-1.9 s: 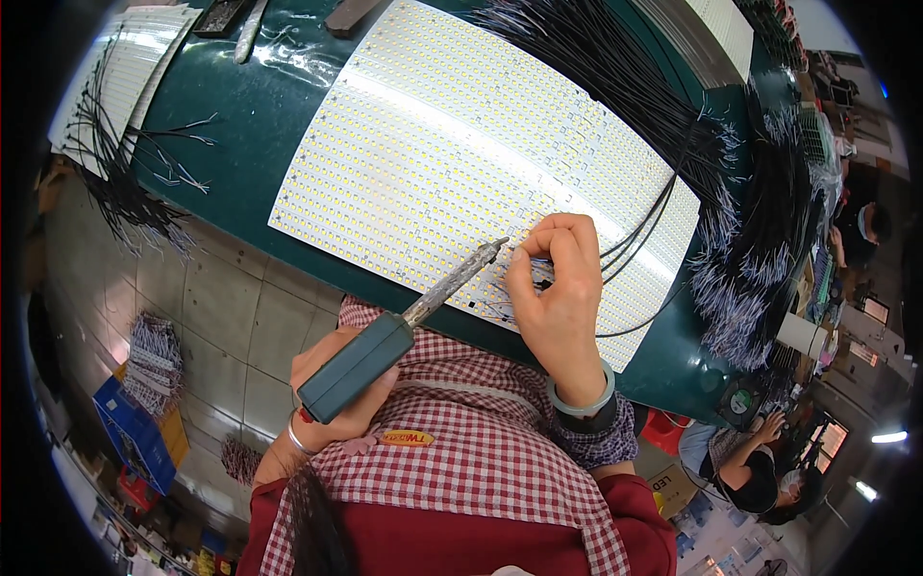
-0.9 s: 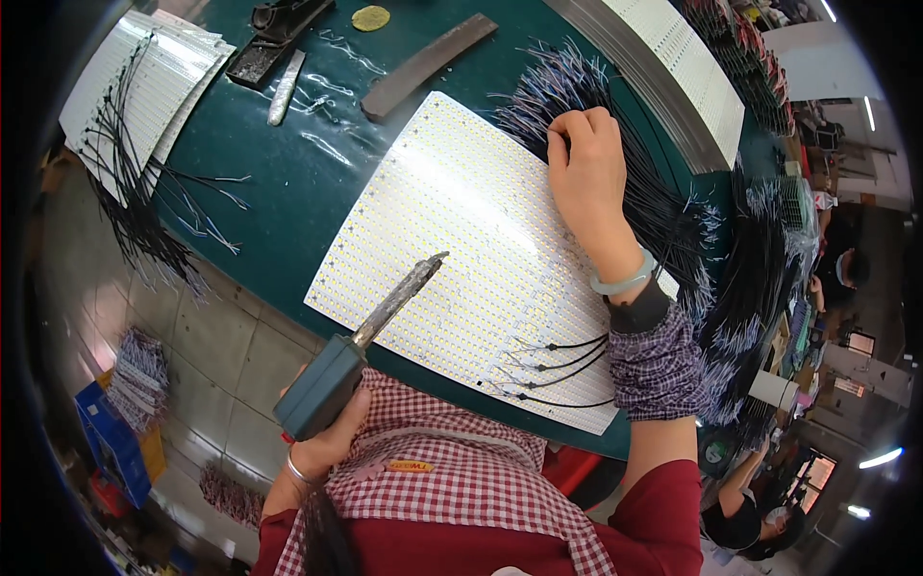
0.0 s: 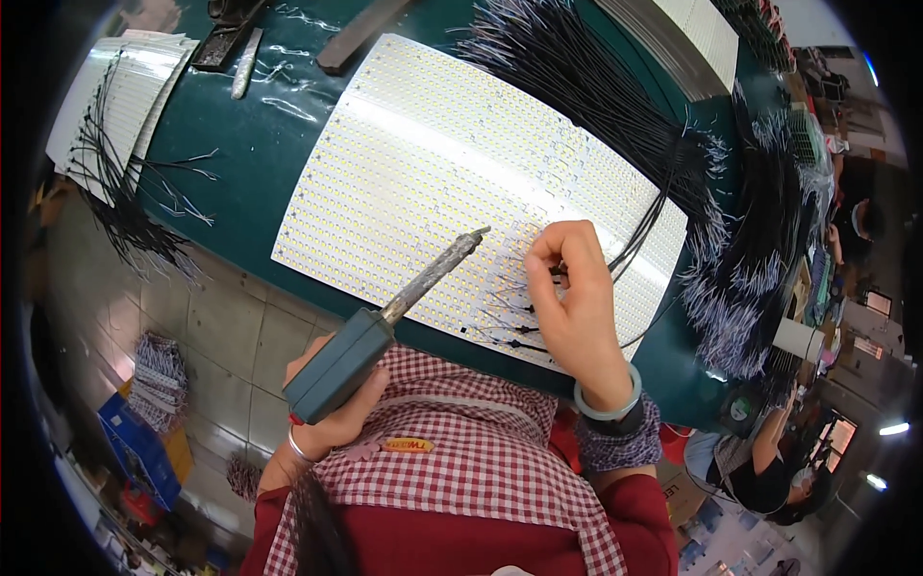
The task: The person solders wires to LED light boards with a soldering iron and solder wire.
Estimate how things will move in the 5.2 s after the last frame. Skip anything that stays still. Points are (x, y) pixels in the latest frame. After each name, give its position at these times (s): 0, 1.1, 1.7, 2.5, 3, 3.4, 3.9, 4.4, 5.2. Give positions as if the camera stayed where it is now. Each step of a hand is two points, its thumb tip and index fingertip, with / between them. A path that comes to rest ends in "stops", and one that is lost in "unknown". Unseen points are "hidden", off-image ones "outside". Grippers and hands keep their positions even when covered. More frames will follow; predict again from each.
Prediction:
dark green soldering gun: (365, 340) (405, 350) (390, 345) (397, 345) (397, 350) (362, 340) (335, 313) (333, 314) (382, 325)
black two-core lead wire: hidden hidden hidden hidden hidden hidden hidden (630, 111) (617, 212)
left hand: (380, 374)/(368, 348) (403, 374)/(393, 353) (396, 375)/(387, 347) (399, 374)/(390, 347) (400, 378)/(392, 353) (381, 373)/(370, 346) (359, 346)/(347, 322) (358, 347)/(347, 322) (395, 368)/(387, 337)
right hand: (528, 259)/(538, 256) (525, 269)/(534, 270) (527, 269)/(533, 266) (523, 262)/(528, 259) (526, 261)/(530, 259) (526, 264)/(532, 262) (506, 75)/(507, 63) (527, 72)/(533, 66) (543, 245)/(549, 242)

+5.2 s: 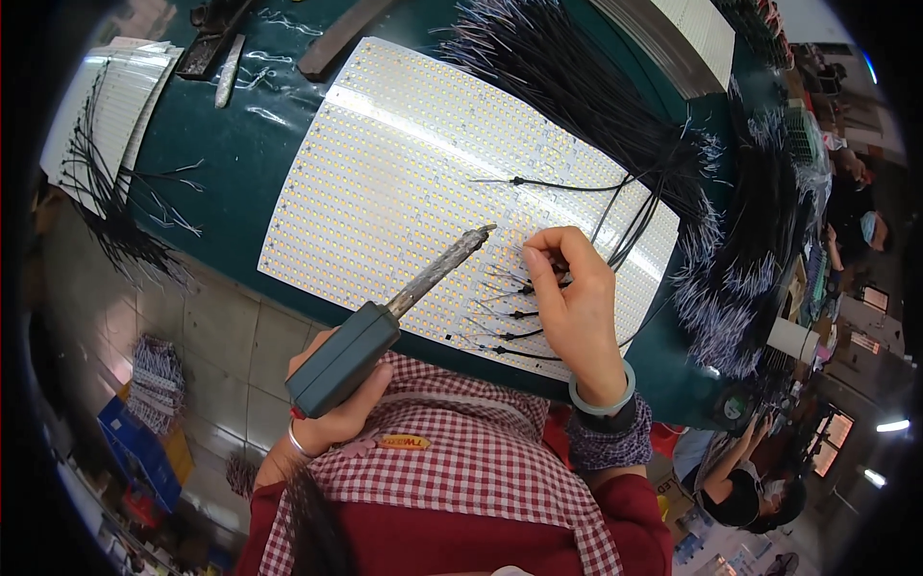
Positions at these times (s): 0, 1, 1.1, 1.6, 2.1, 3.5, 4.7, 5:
dark green soldering gun: (369, 331) (401, 339) (399, 340) (382, 339) (379, 334) (363, 333) (377, 319) (391, 321)
black two-core lead wire: (594, 189) (594, 189) (594, 189) (594, 189) (594, 189) (594, 189) (620, 228) (619, 229)
left hand: (384, 373)/(375, 343) (400, 367)/(389, 345) (399, 368)/(390, 345) (391, 371)/(379, 341) (388, 372)/(378, 342) (381, 371)/(370, 344) (388, 361)/(381, 333) (398, 358)/(387, 328)

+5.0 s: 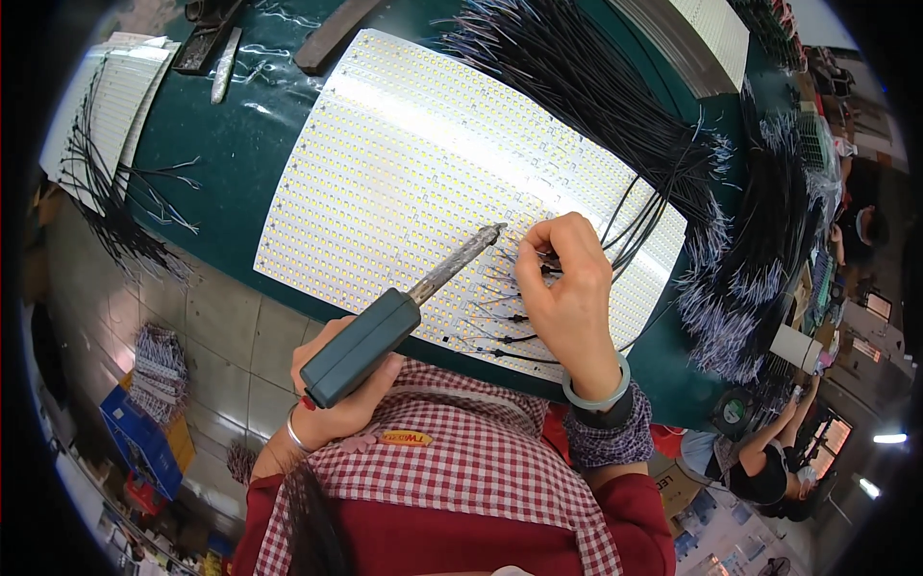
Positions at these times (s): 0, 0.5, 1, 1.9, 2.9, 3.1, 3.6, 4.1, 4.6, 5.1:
dark green soldering gun: (389, 320) (404, 319) (389, 321) (389, 318) (369, 327) (367, 319) (332, 304) (333, 304) (386, 307) (403, 304)
black two-core lead wire: hidden hidden hidden hidden hidden hidden hidden (651, 184) (621, 215) (622, 213)
left hand: (395, 357)/(385, 327) (403, 357)/(395, 331) (394, 362)/(386, 334) (396, 360)/(386, 332) (383, 365)/(375, 338) (382, 359)/(372, 333) (356, 343)/(347, 323) (359, 343)/(347, 318) (397, 354)/(388, 319) (404, 354)/(396, 323)
right hand: (526, 247)/(534, 246) (528, 247)/(536, 246) (530, 244)/(536, 242) (524, 237)/(531, 239) (521, 240)/(530, 241) (525, 238)/(532, 238) (520, 113)/(526, 103) (524, 152)/(524, 155) (536, 231)/(543, 234) (538, 225)/(543, 228)

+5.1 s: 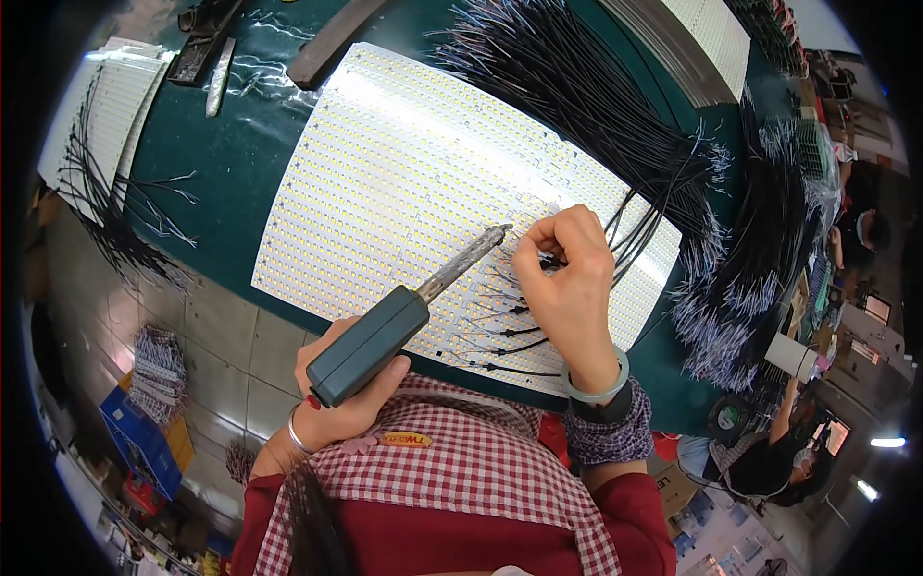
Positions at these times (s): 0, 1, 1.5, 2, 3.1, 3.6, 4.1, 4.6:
dark green soldering gun: (398, 317) (477, 239) (473, 224) (388, 302) (383, 332) (389, 333) (385, 326) (388, 323)
black two-core lead wire: (616, 229) (611, 247) (609, 243) (623, 218) (621, 219) stops
left hand: (400, 365)/(391, 336) (490, 328)/(486, 308) (488, 322)/(485, 275) (409, 357)/(398, 325) (390, 371)/(383, 344) (391, 369)/(384, 340) (391, 362)/(382, 334) (391, 361)/(384, 334)
right hand: (532, 240)/(537, 243) (503, 318)/(505, 317) (502, 299)/(507, 301) (544, 244)/(545, 245) (536, 235)/(538, 239) stops

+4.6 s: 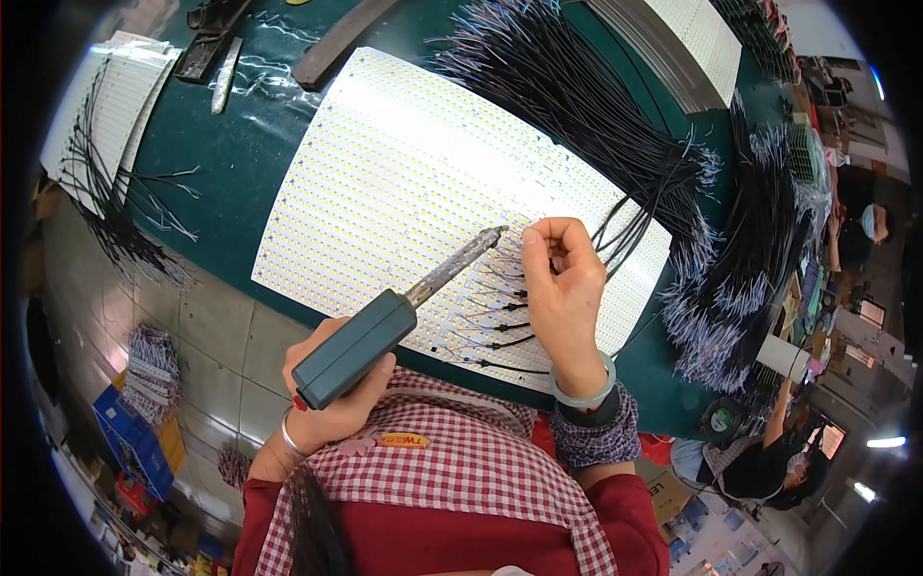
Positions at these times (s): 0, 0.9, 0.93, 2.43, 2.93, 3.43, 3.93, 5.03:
dark green soldering gun: (385, 320) (402, 309) (404, 309) (389, 308) (396, 308) (390, 305) (401, 308) (310, 282)
left hand: (387, 357)/(381, 329) (397, 348)/(392, 325) (398, 348)/(392, 324) (388, 357)/(383, 328) (391, 354)/(387, 329) (389, 353)/(384, 325) (395, 352)/(387, 326) (352, 361)/(336, 300)
right hand: (528, 232)/(529, 235) (518, 240)/(528, 240) (518, 240)/(528, 240) (520, 251)/(527, 247) (524, 238)/(528, 241) stops

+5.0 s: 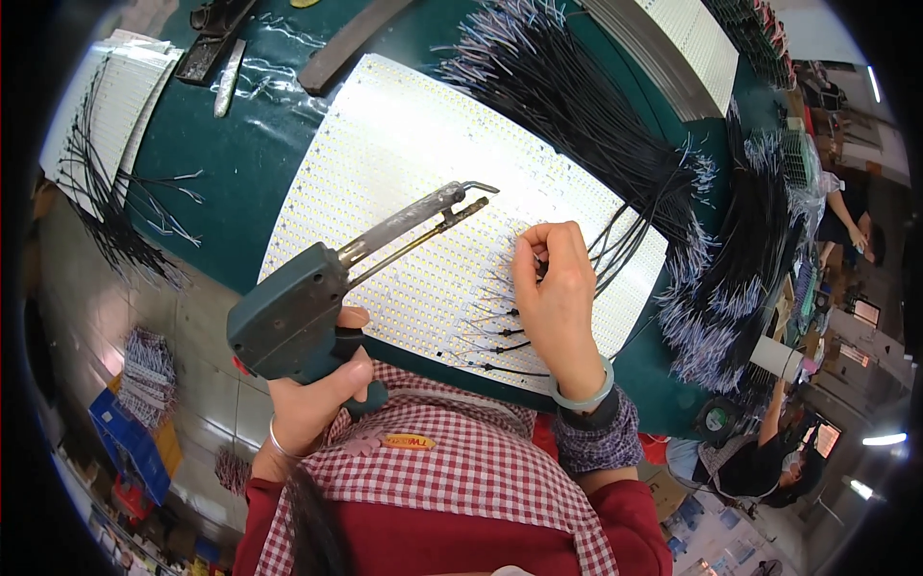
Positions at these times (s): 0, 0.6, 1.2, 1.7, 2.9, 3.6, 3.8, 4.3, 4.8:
dark green soldering gun: (317, 288) (290, 268) (299, 261) (295, 263) (355, 263) (396, 284) (401, 290) (413, 297) (402, 302)
black two-core lead wire: (607, 238) (568, 260) (568, 260) (568, 260) hidden hidden hidden hidden hidden
black two-core lead wire: hidden hidden hidden (621, 126) (618, 200) (614, 207) stops
left hand: (361, 366)/(343, 306) (330, 322)/(302, 272) (338, 320)/(309, 266) (334, 319)/(306, 269) (392, 334)/(371, 275) (403, 348)/(394, 308) (403, 353)/(394, 321) (412, 349)/(406, 325) (405, 354)/(398, 327)
right hand: (520, 246)/(530, 240) (499, 73)/(509, 65) (502, 72)/(509, 66) (511, 62)/(522, 55) (541, 225)/(547, 222) (534, 228)/(539, 232) (534, 230)/(541, 236) stops

